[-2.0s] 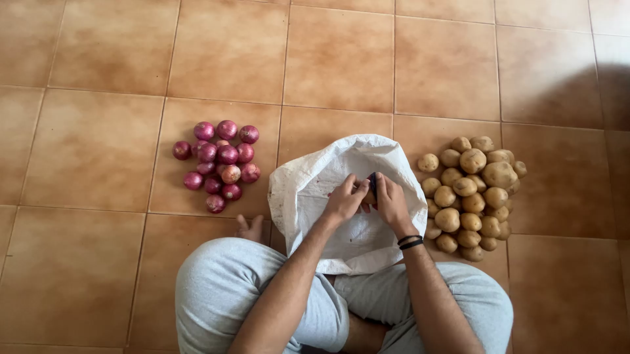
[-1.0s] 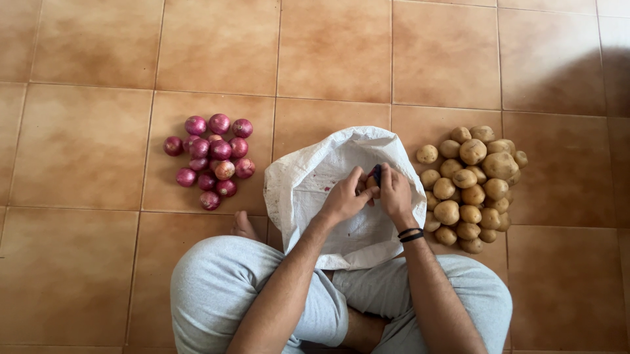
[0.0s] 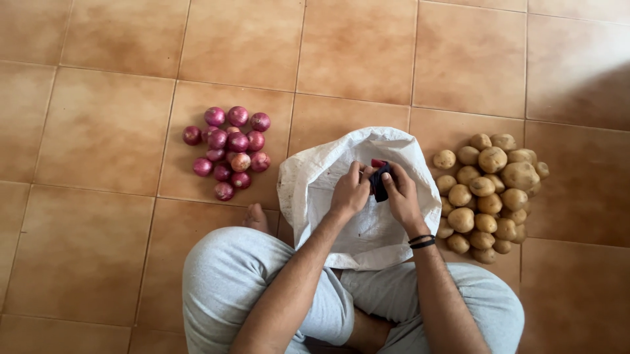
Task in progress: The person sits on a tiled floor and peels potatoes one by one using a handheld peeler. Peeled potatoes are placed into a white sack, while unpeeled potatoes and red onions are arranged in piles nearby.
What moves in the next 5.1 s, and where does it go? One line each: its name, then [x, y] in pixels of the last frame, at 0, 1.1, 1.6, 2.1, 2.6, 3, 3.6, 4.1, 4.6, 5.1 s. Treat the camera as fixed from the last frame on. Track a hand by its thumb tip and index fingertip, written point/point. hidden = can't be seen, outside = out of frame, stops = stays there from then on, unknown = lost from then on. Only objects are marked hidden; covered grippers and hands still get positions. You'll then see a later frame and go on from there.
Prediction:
small brown potato: [366, 177] [383, 184] [381, 185] [384, 186] [385, 188] [385, 185] [385, 186] [381, 181] [378, 180] [374, 179]
dark blue and red cloth-like peeler: [380, 181] [391, 177] [387, 173] [392, 176] [392, 175] [395, 174] [393, 173] [387, 172] [384, 172] [381, 176]
left hand: [370, 169]/[366, 173] [389, 179]/[376, 182] [389, 181]/[373, 183] [387, 180]/[376, 180] [387, 180]/[377, 180] [385, 179]/[377, 174] [386, 182]/[380, 175] [389, 187]/[379, 173] [383, 181]/[374, 170] [374, 184]/[370, 168]
right hand: [384, 173]/[378, 162] [400, 164]/[383, 181] [397, 167]/[382, 180] [404, 166]/[387, 178] [402, 164]/[386, 177] [407, 162]/[391, 174] [404, 164]/[389, 175] [397, 163]/[385, 173] [394, 164]/[380, 171] [389, 166]/[383, 168]

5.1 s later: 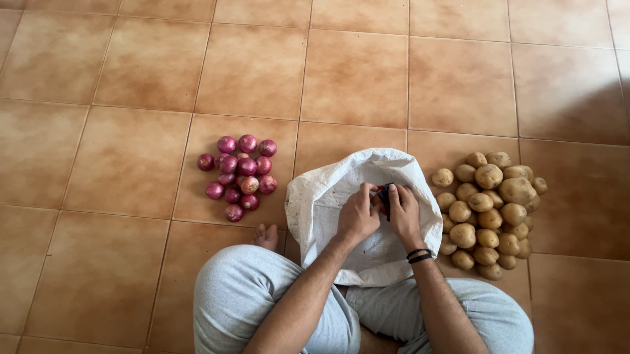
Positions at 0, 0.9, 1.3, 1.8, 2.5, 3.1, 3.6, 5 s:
left hand: [379, 205]/[374, 190] [375, 193]/[370, 189] [387, 210]/[380, 198] [385, 209]/[373, 197] [384, 206]/[377, 192] [383, 210]/[375, 192] [383, 212]/[375, 192] [388, 209]/[377, 186]

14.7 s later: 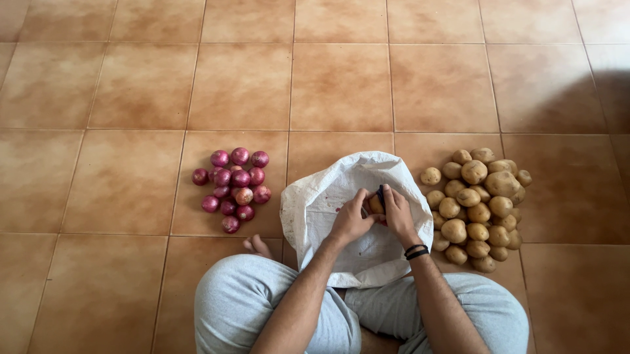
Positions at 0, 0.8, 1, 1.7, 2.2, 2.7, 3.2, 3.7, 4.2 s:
small brown potato: [375, 204] [373, 207] [375, 207] [374, 203] [374, 206] [374, 208] [368, 218] [372, 218] [363, 208]
dark blue and red cloth-like peeler: [381, 197] [377, 197] [381, 196] [384, 194] [385, 196] [382, 197] [366, 207] [370, 203] [372, 204]
left hand: [380, 217]/[372, 199] [378, 218]/[370, 199] [379, 220]/[371, 201] [379, 217]/[368, 196] [378, 219]/[368, 200] [380, 220]/[367, 202] [376, 223]/[365, 213] [368, 225]/[365, 225] [370, 218]/[359, 197]
right hand: [386, 185]/[379, 198] [382, 189]/[378, 197] [388, 187]/[382, 200] [391, 184]/[384, 197] [391, 186]/[384, 197] [389, 188]/[383, 198] [369, 197]/[371, 203] [376, 193]/[376, 203] [378, 192]/[374, 191]

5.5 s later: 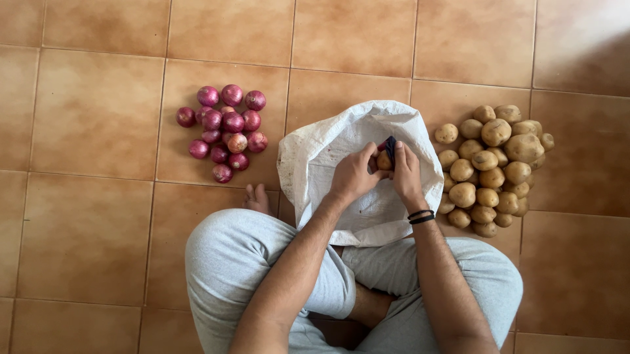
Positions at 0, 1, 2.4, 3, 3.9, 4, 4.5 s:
left hand: [389, 173]/[375, 157] [389, 160]/[384, 149] [393, 163]/[381, 165] [388, 159]/[377, 155] [393, 161]/[383, 158] stops

